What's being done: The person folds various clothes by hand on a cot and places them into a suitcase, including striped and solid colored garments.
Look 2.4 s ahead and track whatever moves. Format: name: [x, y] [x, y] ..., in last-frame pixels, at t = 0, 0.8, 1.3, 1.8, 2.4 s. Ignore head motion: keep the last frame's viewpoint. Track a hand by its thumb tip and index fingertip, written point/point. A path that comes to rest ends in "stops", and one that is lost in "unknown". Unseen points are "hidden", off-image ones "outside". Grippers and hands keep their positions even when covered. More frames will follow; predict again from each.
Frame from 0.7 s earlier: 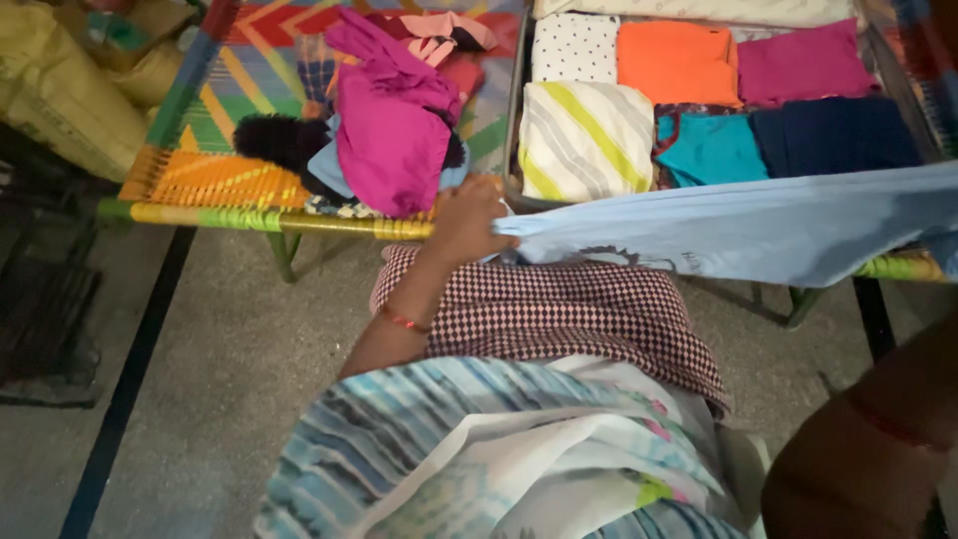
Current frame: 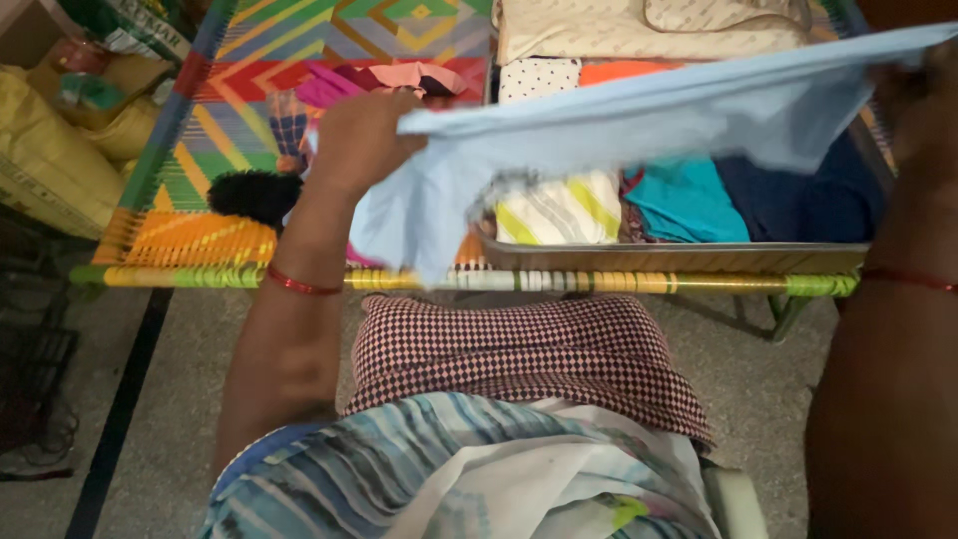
light blue printed T-shirt: [644, 127] [621, 206] [617, 202] stops
left hand: [424, 150]/[420, 119] [456, 275]/[468, 247] [456, 282]/[463, 266] [450, 285]/[461, 255] [458, 282]/[461, 255]
right hand: [913, 57]/[904, 61] [798, 244]/[794, 231] [626, 254]/[620, 238] [572, 281]/[559, 266] [571, 279]/[563, 267]

